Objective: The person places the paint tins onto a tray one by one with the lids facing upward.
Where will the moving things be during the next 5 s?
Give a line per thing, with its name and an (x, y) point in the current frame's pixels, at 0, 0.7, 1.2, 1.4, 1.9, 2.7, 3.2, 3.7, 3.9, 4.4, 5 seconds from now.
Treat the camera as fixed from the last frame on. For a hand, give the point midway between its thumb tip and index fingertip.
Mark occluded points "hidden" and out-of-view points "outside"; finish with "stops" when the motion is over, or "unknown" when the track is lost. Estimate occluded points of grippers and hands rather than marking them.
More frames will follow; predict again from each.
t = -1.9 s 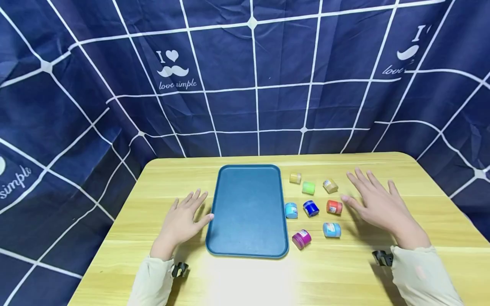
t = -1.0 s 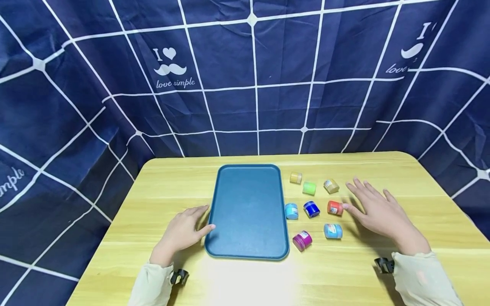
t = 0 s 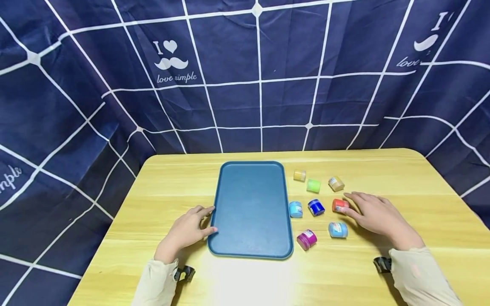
red paint tin: (340, 205) (340, 206) (341, 205) (342, 202) (331, 197) (299, 208) (286, 216) (279, 226) (279, 229) (277, 234) (275, 236)
right hand: (350, 202) (351, 209) (352, 209) (353, 205) (341, 200) (310, 211) (295, 220) (287, 229) (286, 231) (285, 236) (282, 237)

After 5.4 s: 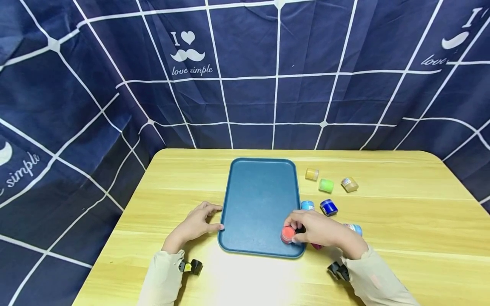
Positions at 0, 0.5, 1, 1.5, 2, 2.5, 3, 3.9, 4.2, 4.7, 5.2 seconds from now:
light blue paint tin: (355, 229) (355, 229) (355, 229) (355, 229) (355, 229) (355, 229) (352, 231) (356, 228) (359, 224) (353, 215) (339, 209)
right hand: (296, 235) (301, 226) (327, 213) (345, 217) (351, 226) (359, 231) (362, 234) (366, 234) (370, 230) (363, 222) (350, 216)

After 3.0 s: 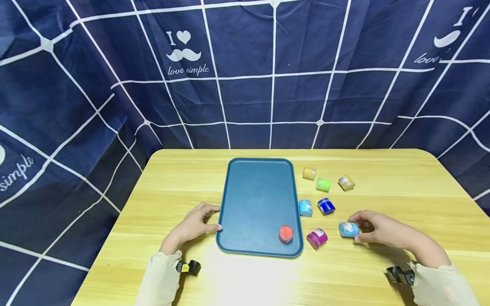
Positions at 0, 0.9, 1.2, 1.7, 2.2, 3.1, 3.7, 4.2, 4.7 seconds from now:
light blue paint tin: (349, 229) (352, 227) (355, 223) (349, 215) (335, 210) (302, 206) (286, 211) (278, 217) (270, 223)
right hand: (360, 233) (364, 232) (368, 228) (360, 220) (347, 214) (314, 211) (296, 215) (286, 220) (278, 225)

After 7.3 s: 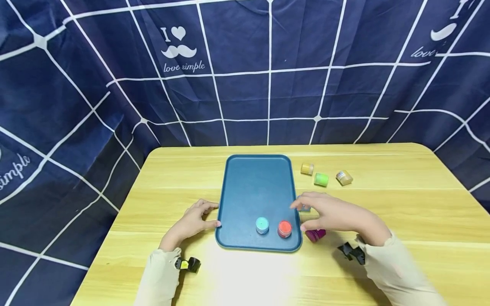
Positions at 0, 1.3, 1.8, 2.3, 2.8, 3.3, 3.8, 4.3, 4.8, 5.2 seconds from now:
magenta paint tin: (315, 234) (315, 232) (317, 232) (319, 226) (317, 211) (314, 206) (304, 199) (296, 196) (287, 202) (285, 203)
right hand: (304, 220) (319, 240) (320, 239) (323, 233) (322, 217) (319, 211) (310, 202) (303, 199) (295, 204) (293, 205)

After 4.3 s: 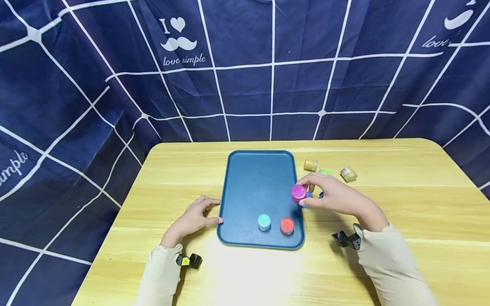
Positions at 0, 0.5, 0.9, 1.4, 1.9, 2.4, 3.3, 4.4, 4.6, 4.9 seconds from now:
magenta paint tin: (299, 194) (290, 199) (288, 201) stops
right hand: (306, 197) (298, 201) (296, 202) (294, 204) (295, 203) (295, 203) (327, 187) (335, 192) stops

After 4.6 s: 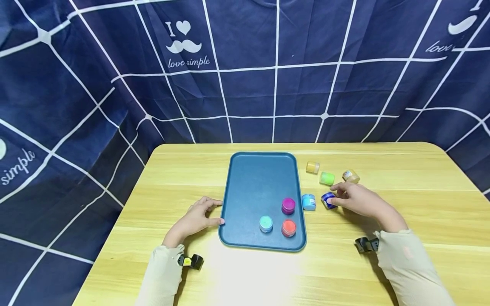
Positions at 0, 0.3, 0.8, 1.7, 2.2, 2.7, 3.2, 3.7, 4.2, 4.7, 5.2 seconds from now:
dark blue paint tin: (329, 201) (329, 201) (328, 202) (331, 201) (328, 196) (314, 186) (303, 182) (294, 181) (289, 186) stops
right hand: (337, 196) (336, 199) (335, 202) (337, 202) (337, 196) (324, 186) (311, 183) (302, 183) (298, 187) stops

